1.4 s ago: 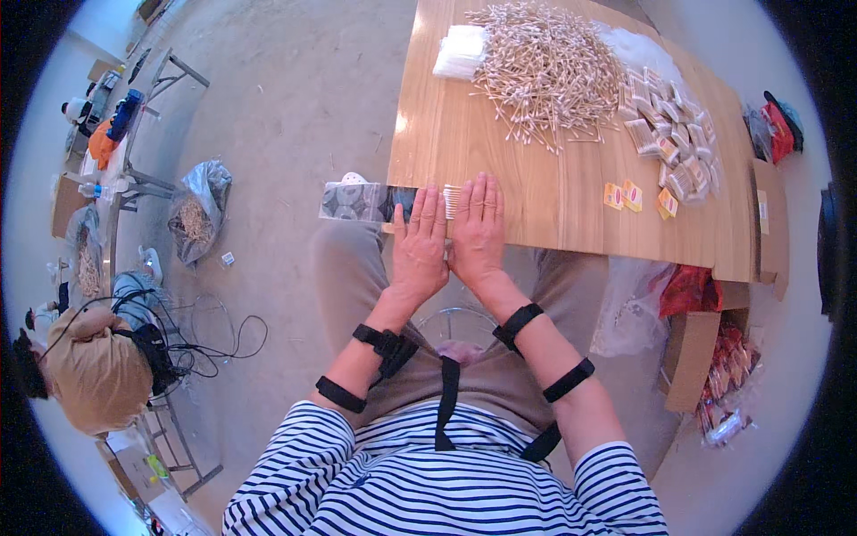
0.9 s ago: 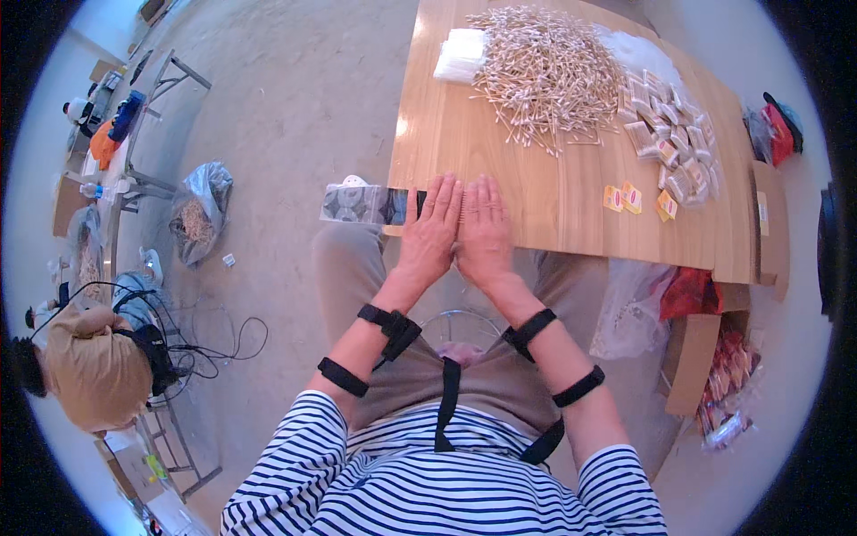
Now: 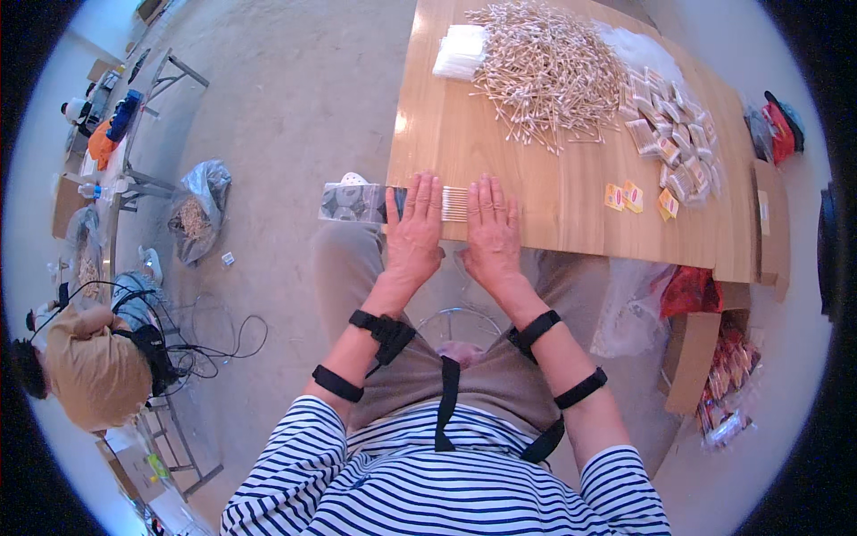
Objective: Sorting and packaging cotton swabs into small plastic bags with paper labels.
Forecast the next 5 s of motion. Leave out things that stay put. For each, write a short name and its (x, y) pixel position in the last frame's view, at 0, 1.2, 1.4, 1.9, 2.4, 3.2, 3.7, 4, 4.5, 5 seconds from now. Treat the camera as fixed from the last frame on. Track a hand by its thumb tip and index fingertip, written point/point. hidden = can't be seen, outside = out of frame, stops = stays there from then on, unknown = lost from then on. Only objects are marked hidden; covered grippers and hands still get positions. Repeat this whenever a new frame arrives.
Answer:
yellow paper label: (633, 197) (631, 194) (630, 194) (632, 194) (628, 197) (591, 181) (511, 185) (476, 198) (469, 201) (466, 201)
left hand: (436, 241)/(440, 183) (440, 246)/(453, 190) (439, 247)/(451, 190) (440, 250)/(449, 188) (447, 253)/(451, 192) (449, 248)/(455, 193) (456, 261)/(445, 195) (452, 284)/(439, 221) (464, 287)/(457, 222) (457, 284)/(443, 219)
right hand: (469, 241)/(474, 187) (611, 197)/(624, 186) (618, 195)/(635, 187) (621, 196)/(637, 193) (625, 195)/(634, 203) (587, 182)/(593, 183) (519, 186)/(515, 182) (487, 195)/(488, 189) (475, 200)/(477, 191) (475, 225)/(485, 178)

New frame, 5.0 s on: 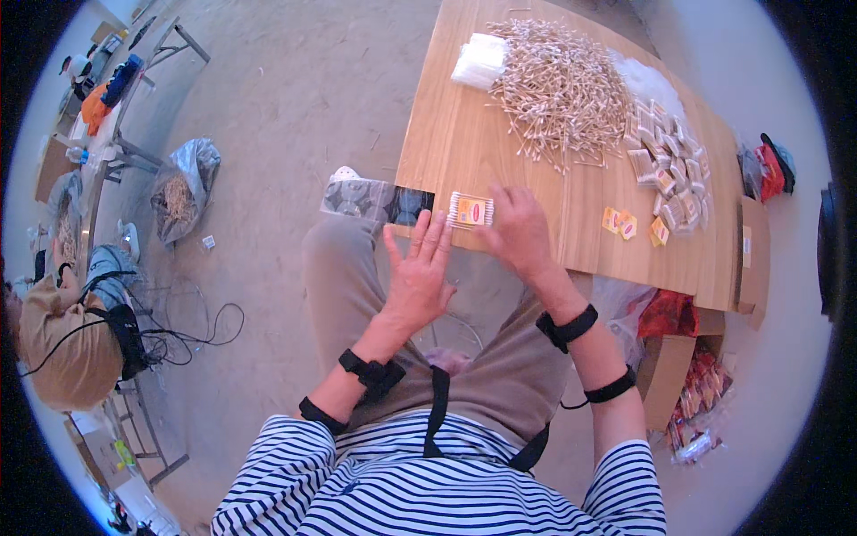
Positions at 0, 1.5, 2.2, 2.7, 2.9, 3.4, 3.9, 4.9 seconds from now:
bunch of cotton swabs: (470, 212) hidden (465, 211) (420, 214) (413, 213) (411, 212) (410, 212) hidden
yellow paper label: (471, 210) hidden (468, 211) (422, 213) (415, 211) (414, 210) (413, 210) hidden
small clear plastic bag: (356, 197) (356, 197) (356, 197) (373, 204) (372, 203) (373, 203) (380, 202) (376, 194)
left hand: (454, 291)/(448, 225) (460, 253)/(460, 194) (415, 257)/(402, 212) (393, 211)/(381, 199) (394, 208)/(388, 199) (394, 206)/(389, 195) (381, 199)/(379, 187) (386, 192)/(380, 186)
right hand: (477, 234)/(493, 190) (465, 235)/(477, 194) (466, 248)/(478, 195) (425, 256)/(435, 195) (419, 254)/(426, 193) (418, 254)/(425, 192) (420, 245)/(423, 191) (391, 222)/(399, 185)

